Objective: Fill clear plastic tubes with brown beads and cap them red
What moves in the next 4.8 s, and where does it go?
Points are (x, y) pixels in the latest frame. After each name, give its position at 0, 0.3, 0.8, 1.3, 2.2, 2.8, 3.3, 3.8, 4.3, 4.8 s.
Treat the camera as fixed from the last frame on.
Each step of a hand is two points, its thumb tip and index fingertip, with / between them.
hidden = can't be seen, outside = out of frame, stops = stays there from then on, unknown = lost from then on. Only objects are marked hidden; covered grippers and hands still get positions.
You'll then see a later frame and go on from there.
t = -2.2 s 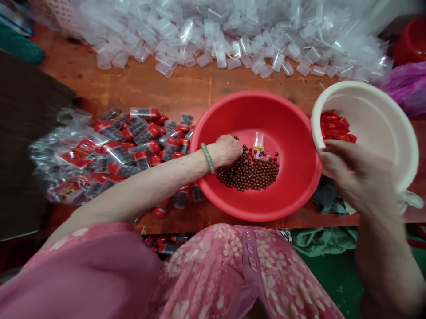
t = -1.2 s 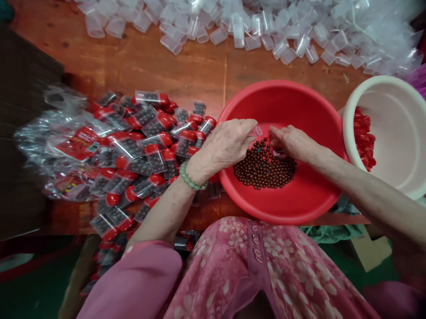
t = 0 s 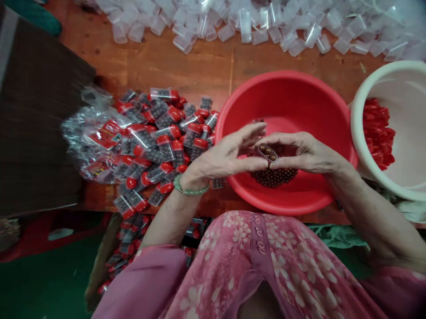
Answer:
clear plastic tube: (268, 153) (265, 154) (262, 157) (264, 150) (267, 154) (252, 136) (250, 133) (251, 131) (244, 134) (235, 138)
handful of red plastic caps: hidden hidden hidden hidden (372, 137) (333, 130) (291, 122) (269, 116) stops
red plastic cap: hidden hidden hidden hidden hidden hidden hidden hidden (273, 130) (264, 113)
left hand: (269, 159)/(273, 127) (279, 164)/(284, 148) (280, 167)/(273, 165) (277, 155)/(270, 156) (279, 159)/(284, 151) (265, 141)/(264, 130) (263, 137)/(264, 126) (262, 134)/(263, 124) (269, 134)/(256, 134) (260, 141)/(250, 132)
right hand: (270, 169)/(252, 147) (272, 165)/(256, 143) (269, 170)/(279, 160) (269, 165)/(281, 156) (341, 146)/(353, 135) unknown

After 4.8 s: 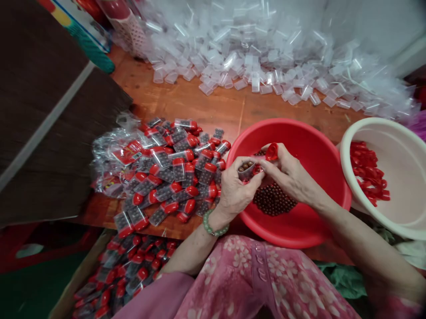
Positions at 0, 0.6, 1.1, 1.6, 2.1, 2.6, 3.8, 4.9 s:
clear plastic tube: (246, 169) (242, 160) (248, 155) (248, 160) (251, 163) (248, 166) (255, 164) (255, 175)
red plastic cap: (272, 152) (267, 159) (268, 162) (282, 145) (272, 141) (254, 156) (257, 155) (256, 163)
left hand: (267, 174)/(260, 166) (267, 164)/(253, 153) (270, 156)/(260, 149) (241, 131)/(264, 151) (264, 165)/(266, 159) (269, 171)/(263, 176) (268, 161)/(265, 174) (255, 150)/(268, 158)
right hand: (258, 163)/(262, 158) (265, 168)/(258, 148) (267, 171)/(255, 153) (276, 152)/(280, 136) (268, 149)/(271, 131) (253, 165)/(248, 145) (251, 183)/(250, 150) (256, 184)/(251, 154)

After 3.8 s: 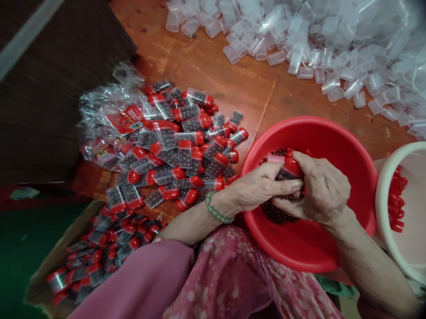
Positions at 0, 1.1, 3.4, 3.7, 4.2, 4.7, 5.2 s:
red plastic basin: (310, 193) (310, 193) (310, 193) (310, 193) (300, 191) (304, 186) (305, 172)
clear plastic tube: (288, 175) (280, 186) (183, 185) hidden hidden hidden hidden
clear plastic tube: hidden hidden (267, 170) (279, 171) (284, 160) (275, 186) (261, 223)
red plastic cap: (293, 165) (285, 171) (196, 183) hidden hidden hidden hidden
left hand: (324, 189)/(297, 191) (286, 155)/(301, 168) (197, 188)/(191, 178) (230, 187)/(229, 175) (249, 179)/(244, 151) (248, 175)/(246, 150) (253, 172)/(246, 145)
right hand: (270, 192)/(284, 155) (276, 195)/(286, 163) (271, 175)/(274, 169) (279, 175)/(276, 169) (290, 161)/(285, 159) (254, 176)/(250, 179) (266, 228)/(259, 228)

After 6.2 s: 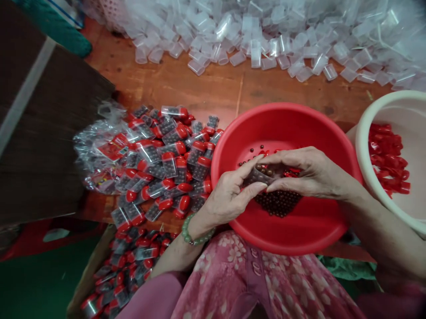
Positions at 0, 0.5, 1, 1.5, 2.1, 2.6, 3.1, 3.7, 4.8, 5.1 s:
clear plastic tube: (261, 176) (254, 176) (247, 170) (242, 169) (237, 168) (237, 168) (242, 162) (232, 161) (244, 173) (241, 174)
red plastic cap: hidden hidden hidden hidden (265, 159) (260, 164) (259, 157) (249, 151) (239, 157) (238, 165)
left hand: (267, 186)/(269, 158) (263, 183)/(265, 156) (255, 176)/(257, 162) unknown
right hand: (267, 190)/(252, 169) (260, 190)/(260, 178) (278, 199)/(282, 192) (279, 165)/(276, 168) (269, 172)/(266, 170) (261, 172)/(259, 165) (261, 154)/(263, 145) (249, 155)/(243, 137) (247, 162)/(233, 152) (247, 170)/(229, 164)

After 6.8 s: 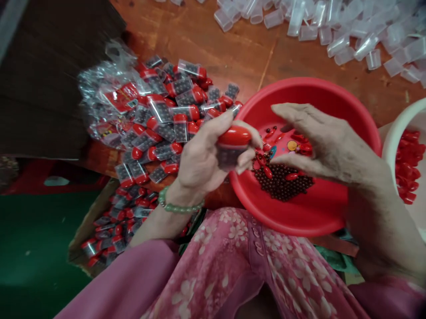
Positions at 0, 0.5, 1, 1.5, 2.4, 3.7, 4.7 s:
left hand: (241, 105)/(257, 145) (185, 220)/(180, 228) unknown
right hand: (272, 160)/(265, 117) (259, 163)/(262, 158) (269, 149)/(264, 147) (264, 163)/(262, 164) (272, 150)/(271, 141) (273, 154)/(276, 148) (318, 154)/(310, 136)

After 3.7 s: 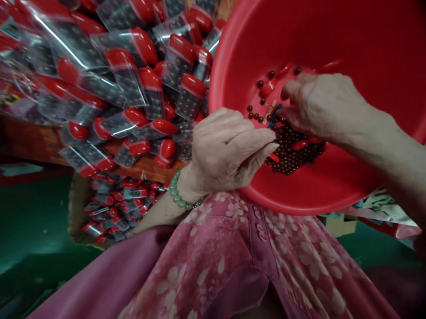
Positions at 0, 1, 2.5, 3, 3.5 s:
left hand: (276, 144)/(275, 142) (204, 148)/(210, 130) outside outside unknown
right hand: (279, 116)/(282, 106) (355, 112)/(345, 81) outside unknown

